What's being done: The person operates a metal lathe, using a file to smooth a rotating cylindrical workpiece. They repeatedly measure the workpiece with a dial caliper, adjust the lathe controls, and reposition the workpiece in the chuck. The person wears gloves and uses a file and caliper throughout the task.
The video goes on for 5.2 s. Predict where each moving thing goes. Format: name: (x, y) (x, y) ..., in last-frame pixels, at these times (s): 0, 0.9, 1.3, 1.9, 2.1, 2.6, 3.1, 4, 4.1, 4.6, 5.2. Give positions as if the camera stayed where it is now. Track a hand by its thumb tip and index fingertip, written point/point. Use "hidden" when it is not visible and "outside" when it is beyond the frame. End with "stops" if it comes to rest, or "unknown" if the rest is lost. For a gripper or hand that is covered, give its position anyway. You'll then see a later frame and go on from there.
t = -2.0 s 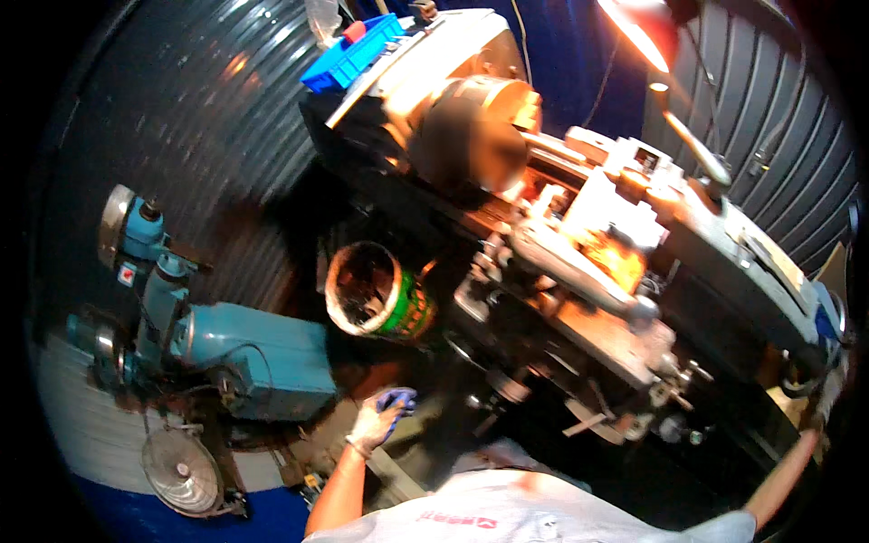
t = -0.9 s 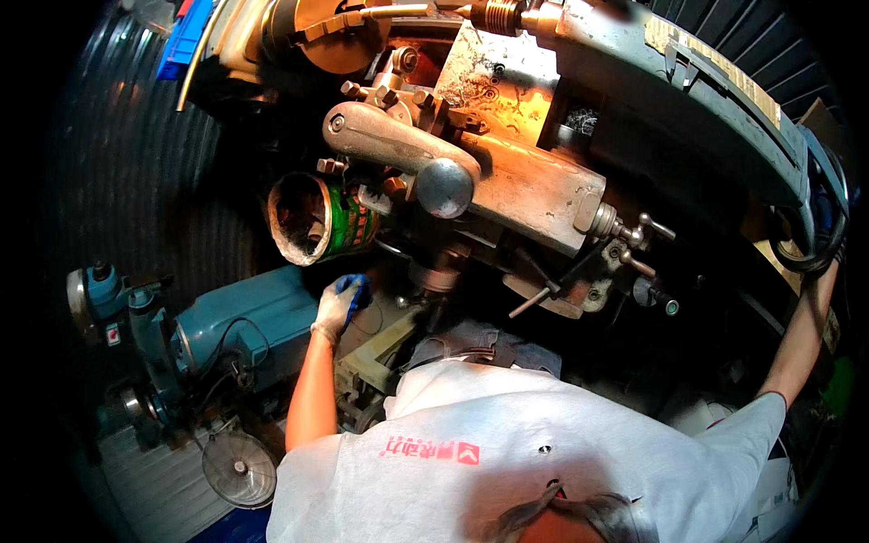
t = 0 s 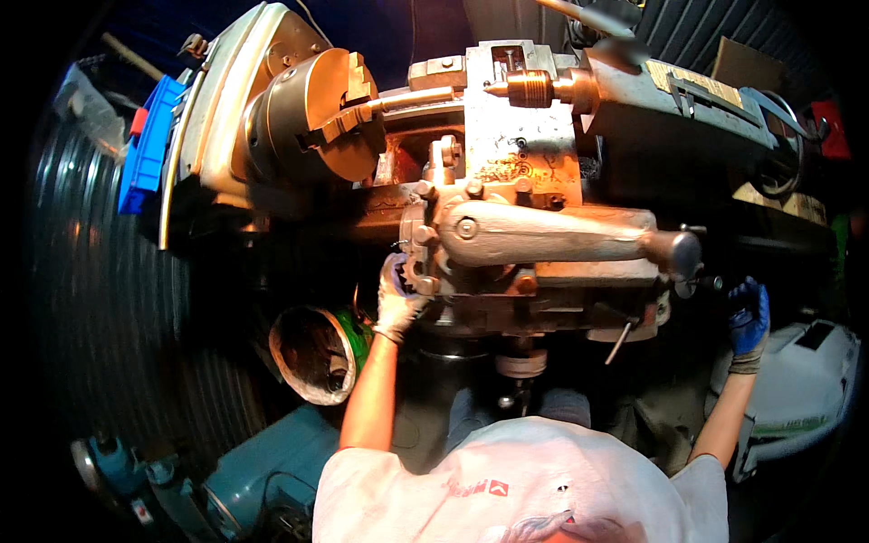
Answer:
toothed metal gear cutter: (409, 276) (425, 62) (470, 83) (423, 92) (406, 98) (391, 96) (410, 98) stops
left hand: (433, 287)/(405, 260) (423, 92)/(408, 43) (460, 106)/(467, 79) (413, 113)/(421, 87) (403, 113)/(416, 85) (302, 70)/(302, 68) (300, 76)/(303, 67) (297, 81)/(298, 65) stops
right hand: (762, 295)/(753, 279) (630, 363)/(616, 355) (598, 384)/(586, 372) (593, 362)/(581, 350) (621, 364)/(606, 347) (478, 110)/(461, 32) (434, 131)/(426, 92) (430, 122)/(431, 104) (429, 124)/(436, 106) (434, 131)/(421, 86) (439, 131)/(418, 84)

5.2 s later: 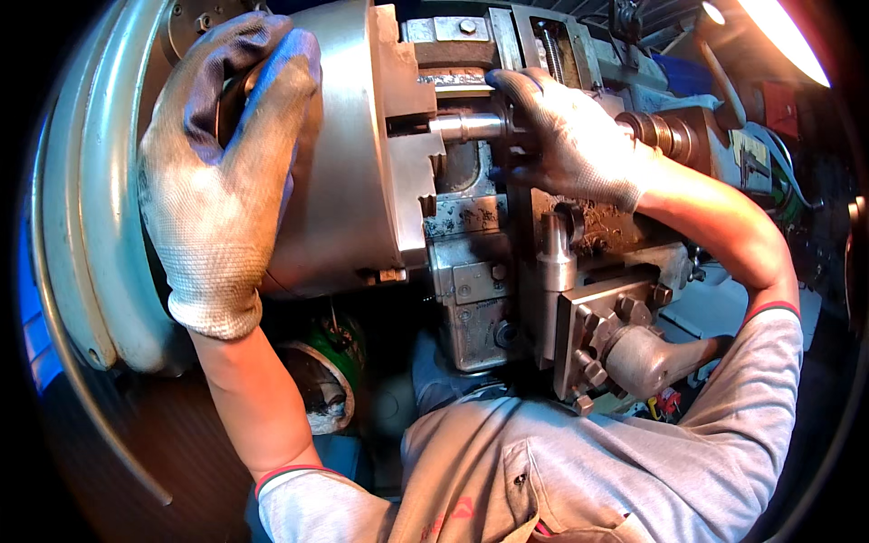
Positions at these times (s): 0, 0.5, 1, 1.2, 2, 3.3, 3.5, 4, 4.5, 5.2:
toothed metal gear cutter: (517, 125) (517, 125) (503, 120) (527, 129) (514, 120) (516, 129) (518, 127) (512, 122) (519, 127) (564, 128)
left hand: (305, 80)/(279, 32) (302, 82)/(280, 32) (298, 86)/(266, 31) (296, 88)/(268, 32) (291, 84)/(266, 35) (284, 97)/(252, 46) (289, 93)/(254, 40) (284, 98)/(255, 42) (286, 93)/(262, 37) (277, 90)/(253, 42)
right hand: (518, 160)/(496, 83) (517, 159)/(493, 83) (515, 155)/(485, 80) (521, 161)/(509, 86) (509, 173)/(486, 78) (514, 159)/(513, 100) (521, 162)/(516, 109) (517, 158)/(503, 110) (523, 150)/(518, 104) (570, 167)/(554, 119)

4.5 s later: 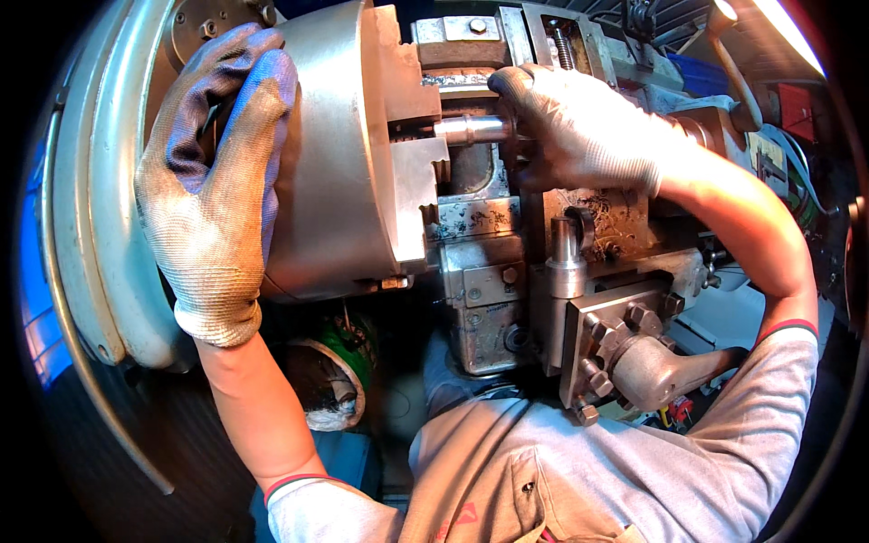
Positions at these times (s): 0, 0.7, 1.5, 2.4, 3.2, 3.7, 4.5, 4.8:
toothed metal gear cutter: (524, 130) (564, 132) (522, 133) (518, 132) (544, 117) (591, 123) (783, 321) (671, 496)
left hand: (277, 106)/(253, 50) (267, 104)/(245, 56) (262, 106)/(244, 60) (278, 119)/(245, 64) (293, 109)/(263, 49) (288, 110)/(254, 53) (247, 78)/(223, 45) (496, 497)/(463, 344)
right hand: (531, 152)/(524, 105) (580, 170)/(562, 120) (545, 179)/(521, 66) (531, 156)/(513, 97) (563, 160)/(513, 97) (607, 167)/(576, 113) (689, 397)/(707, 315) (622, 503)/(658, 491)

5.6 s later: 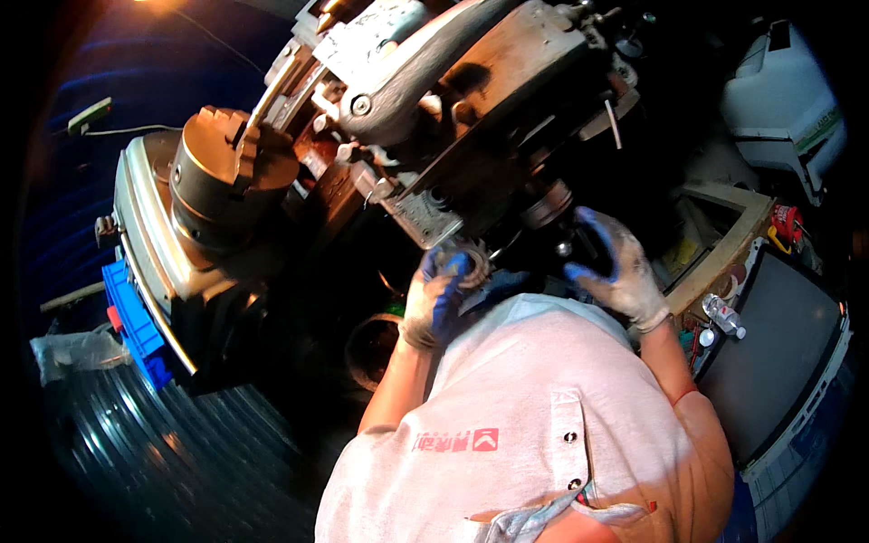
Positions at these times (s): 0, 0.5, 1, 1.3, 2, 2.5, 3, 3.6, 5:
toothed metal gear cutter: (464, 265) (395, 207) (400, 207) (423, 210) (423, 218) (423, 218) (423, 218) (423, 218) hidden
dial caliper: hidden hidden hidden hidden (121, 305) (135, 264) (153, 308) (329, 279) (240, 124)
left hand: (465, 265)/(464, 245) (397, 217)/(390, 195) (397, 220)/(388, 195) (416, 220)/(405, 200) (138, 325)/(138, 320) (149, 284)/(147, 288) (152, 320)/(146, 296) (298, 408)/(276, 370) (220, 140)/(237, 110)
right hand: (570, 280)/(582, 214) (596, 307)/(618, 281) (588, 307)/(610, 285) (600, 285)/(612, 260) (585, 203)/(586, 170) (584, 226)/(588, 193) (475, 281)/(443, 216) (443, 188)/(384, 168) (286, 127)/(269, 141)

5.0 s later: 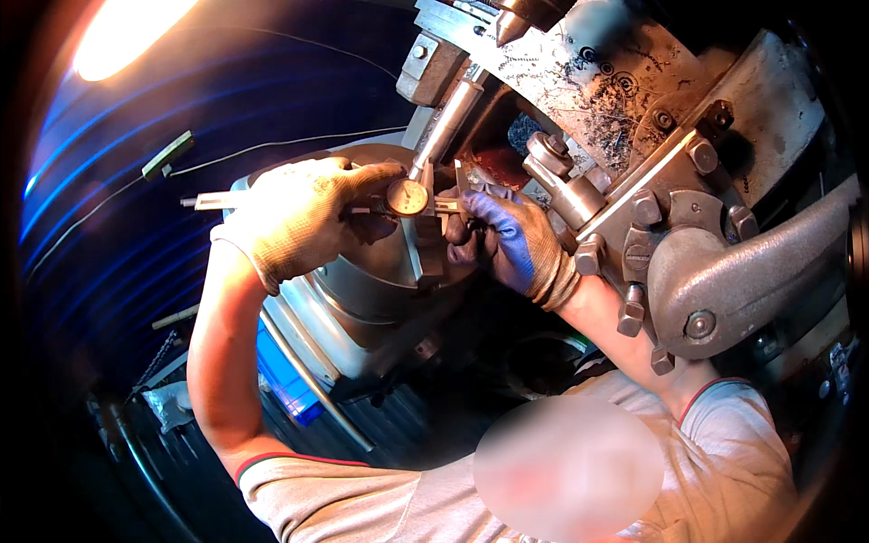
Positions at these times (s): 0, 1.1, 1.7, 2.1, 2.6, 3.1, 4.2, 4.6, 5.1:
toothed metal gear cutter: (631, 296) (631, 296) (631, 296) (631, 296) (631, 296) (631, 296) (631, 296) (629, 284) (645, 366)
dial caliper: (401, 200) (388, 178) (389, 177) (388, 176) (390, 175) (392, 183) (648, 372) (741, 366) (692, 399)
left hand: (375, 229)/(387, 175) (346, 192)/(373, 152) (351, 191)/(369, 152) (354, 194)/(369, 151) (351, 193)/(366, 150) (350, 200)/(365, 155) (651, 381)/(619, 338) (661, 289)/(600, 270) (653, 370)/(623, 350)
right hand: (473, 197)/(446, 211) (458, 177)/(429, 202) (456, 175)/(427, 196) (455, 178)/(425, 196) (457, 174)/(424, 194) (459, 185)/(428, 205) (676, 402)/(680, 367) (740, 387)/(760, 347) (727, 411)/(741, 377)

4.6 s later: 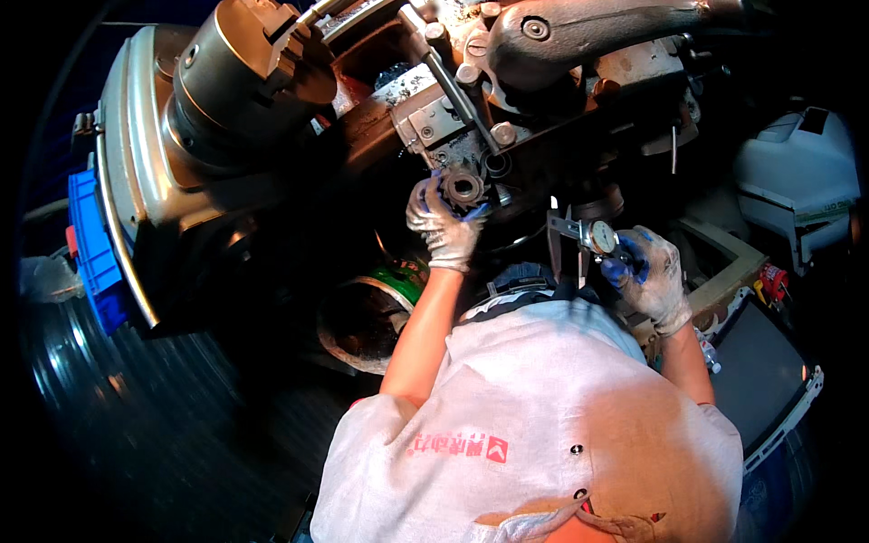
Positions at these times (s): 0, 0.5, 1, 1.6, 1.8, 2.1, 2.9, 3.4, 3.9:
toothed metal gear cutter: (463, 187) (481, 234) (491, 260) (501, 272) (502, 276) (503, 279) (505, 287) (502, 291) (492, 288)
dial caliper: (597, 239) (549, 262) (548, 283) (556, 299) (554, 303) (555, 309) (558, 314) (555, 322) (542, 324)
left hand: (495, 205)/(434, 172) (490, 264)/(457, 206) (498, 286)/(476, 236) (487, 287)/(486, 256) (485, 289)/(484, 260) (486, 290)/(483, 264) (487, 294)/(487, 273) (481, 298)/(487, 271) (474, 297)/(474, 285)
right hand: (600, 268)/(614, 239) (590, 291)/(601, 246) (582, 312)/(607, 273) (589, 334)/(608, 278) (587, 338)/(611, 283) (585, 342)/(612, 290) (590, 347)/(608, 294) (590, 353)/(605, 302) (579, 354)/(595, 302)

